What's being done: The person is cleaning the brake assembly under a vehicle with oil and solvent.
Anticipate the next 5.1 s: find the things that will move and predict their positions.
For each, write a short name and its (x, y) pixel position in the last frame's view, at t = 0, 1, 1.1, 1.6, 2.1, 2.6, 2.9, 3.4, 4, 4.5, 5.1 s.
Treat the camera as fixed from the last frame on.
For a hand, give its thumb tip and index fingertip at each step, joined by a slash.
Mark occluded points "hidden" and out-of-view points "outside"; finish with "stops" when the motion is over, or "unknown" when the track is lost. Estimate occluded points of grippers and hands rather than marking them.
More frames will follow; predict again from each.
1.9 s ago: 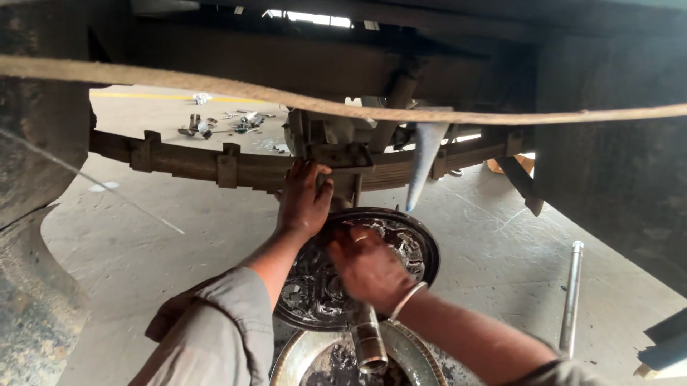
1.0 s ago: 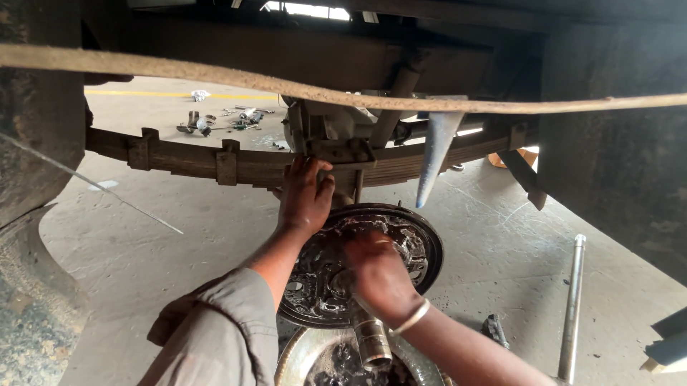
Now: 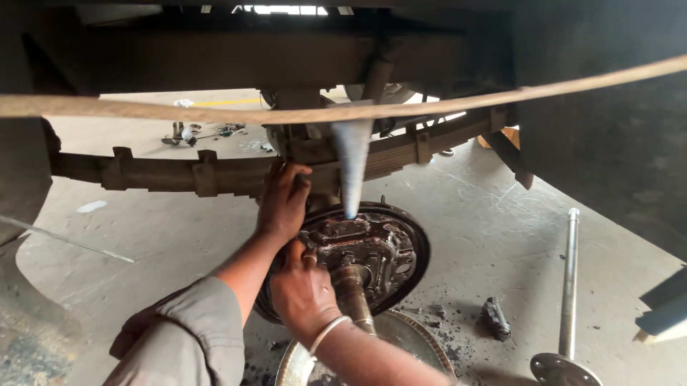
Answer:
dark oil-soaked cleaning rag: (292, 251) (287, 259) (295, 260) (306, 240) (293, 252) (333, 239) (310, 263) (308, 254) (292, 314) (329, 350) (362, 383)
left hand: (304, 184)/(305, 173) (298, 180)/(298, 169) (298, 181)/(298, 169) (302, 178)/(296, 161) (299, 181)/(300, 168) (303, 179)/(305, 165) (307, 178)/(305, 164) (305, 177)/(306, 164) (303, 178)/(305, 164) (304, 178)/(305, 165) (299, 173)/(299, 160)
right hand: (293, 282)/(298, 281) (280, 294)/(288, 291) (290, 299)/(294, 300) (303, 263)/(297, 254) (294, 294)/(299, 299) (317, 274)/(327, 233) (300, 304)/(306, 263) (283, 287)/(299, 245) (302, 340)/(303, 328) (361, 369)/(363, 360) outside

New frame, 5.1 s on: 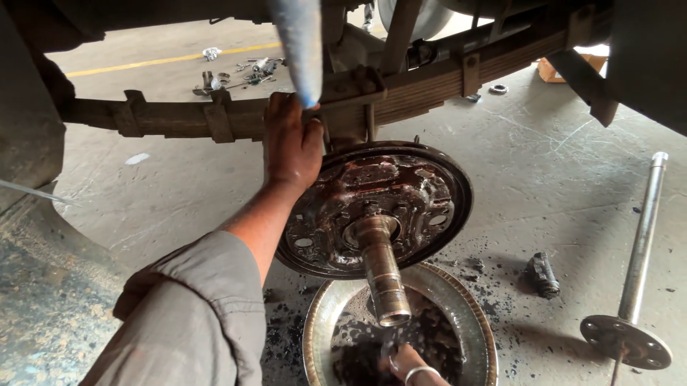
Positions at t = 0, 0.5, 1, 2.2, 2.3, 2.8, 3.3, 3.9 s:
dark oil-soaked cleaning rag: (391, 344) (386, 339) (340, 312) (321, 245) (314, 230) (327, 286) (295, 260) (301, 275)
right hand: (389, 352)/(386, 348) (388, 342)/(393, 326) (348, 320)/(348, 307) (322, 258)/(339, 239) (319, 247)/(333, 225) (329, 293)/(332, 272) (309, 273)/(308, 251) (318, 287)/(315, 269)

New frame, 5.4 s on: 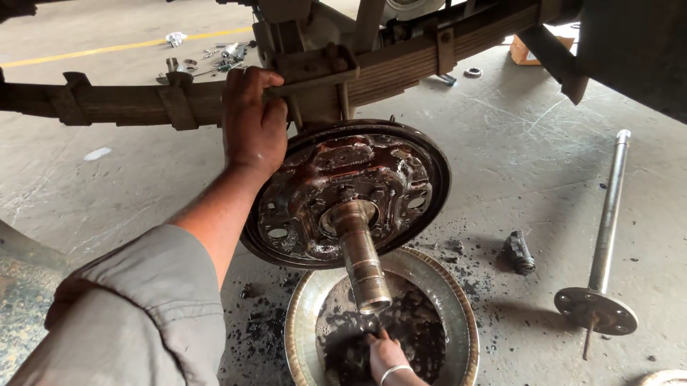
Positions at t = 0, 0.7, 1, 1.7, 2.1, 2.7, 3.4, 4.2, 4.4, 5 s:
dark oil-soaked cleaning rag: (362, 345) (377, 250) (345, 224) (362, 236) (372, 244) (357, 268) (353, 272) (397, 294) (403, 261) (333, 288)
left hand: (274, 103)/(275, 87) (262, 102)/(257, 78) (263, 104)/(256, 77) (261, 103)/(252, 75) (260, 103)/(252, 75) (260, 102)/(254, 76) (254, 99)/(246, 72) (251, 97)/(246, 70) (256, 99)/(245, 72) (258, 103)/(247, 74)
right hand: (378, 345)/(371, 331) (384, 229)/(373, 233) (342, 227)/(355, 238) (329, 271)/(327, 266) (372, 236)/(366, 230) (371, 281)/(359, 264) (365, 284)/(351, 275) (403, 306)/(395, 278) (409, 273)/(415, 253) (361, 309)/(350, 294)

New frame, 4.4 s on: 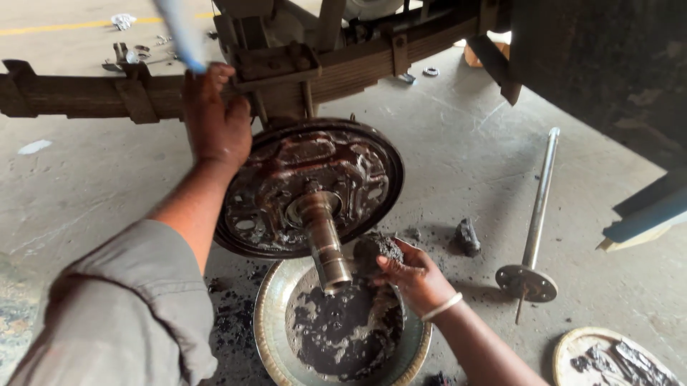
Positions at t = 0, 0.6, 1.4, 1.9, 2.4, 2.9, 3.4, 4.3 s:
dark oil-soaked cleaning rag: (377, 252) (313, 280) (318, 298) (358, 273) (361, 265) (378, 274) (374, 245) (384, 264)
left hand: (237, 103)/(227, 78) (239, 107)/(229, 80) (229, 104)/(227, 81) (223, 109)/(227, 83) (222, 110)/(227, 84) stops
right hand: (382, 262)/(387, 245) (339, 298)/(328, 285) (343, 279)/(319, 275) (364, 255)/(358, 262) (379, 244)/(374, 246) (385, 251)/(368, 255) (364, 248)/(362, 234) (380, 276)/(370, 263)

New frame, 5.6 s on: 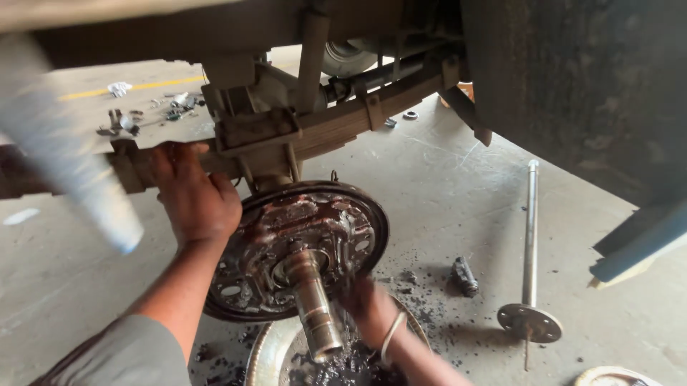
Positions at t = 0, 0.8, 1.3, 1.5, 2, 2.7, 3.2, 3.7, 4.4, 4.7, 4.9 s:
dark oil-soaked cleaning rag: (346, 292) (373, 238) (376, 243) (363, 219) (378, 253) (377, 265) (339, 298) (365, 355) (359, 246) (358, 245) (356, 294)
left hand: (209, 175)/(199, 149) (202, 174)/(194, 154) (200, 174)/(189, 154) (202, 174)/(192, 154) (198, 177)/(191, 155) (196, 177)/(190, 153) (193, 182)/(192, 154) (193, 178)/(193, 152) stops
right hand: (339, 296)/(341, 297) (374, 248)/(365, 223) (384, 241)/(379, 230) (371, 227)/(364, 213) (380, 253)/(380, 242) (372, 259)/(368, 251) (332, 299)/(330, 288) (366, 382)/(360, 354) (348, 255)/(351, 239) (349, 263)/(356, 244) (358, 296)/(357, 284)

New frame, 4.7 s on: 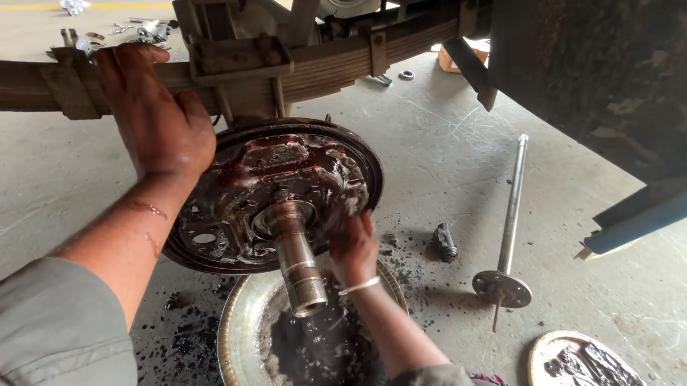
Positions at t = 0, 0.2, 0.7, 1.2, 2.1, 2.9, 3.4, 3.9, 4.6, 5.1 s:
dark oil-soaked cleaning rag: (346, 209) (337, 259) (357, 207) (352, 211) (332, 292) (336, 237) (334, 225) (299, 228) (235, 233) (272, 249)
left hand: (166, 104)/(160, 68) (164, 102)/(158, 66) (167, 101)/(158, 66) (174, 95)/(139, 44) (162, 96)/(156, 59) (173, 99)/(165, 59) (168, 92)/(159, 51) (172, 100)/(163, 62) (171, 97)/(158, 59) (175, 89)/(162, 51)
right hand: (333, 227)/(343, 207) (338, 261)/(339, 249) (352, 214)/(361, 196) (360, 205)/(347, 209) (323, 321)/(321, 286) (342, 237)/(341, 224) (334, 241)/(343, 226) (279, 256)/(289, 259) (229, 250)/(247, 221) (258, 254)/(276, 228)

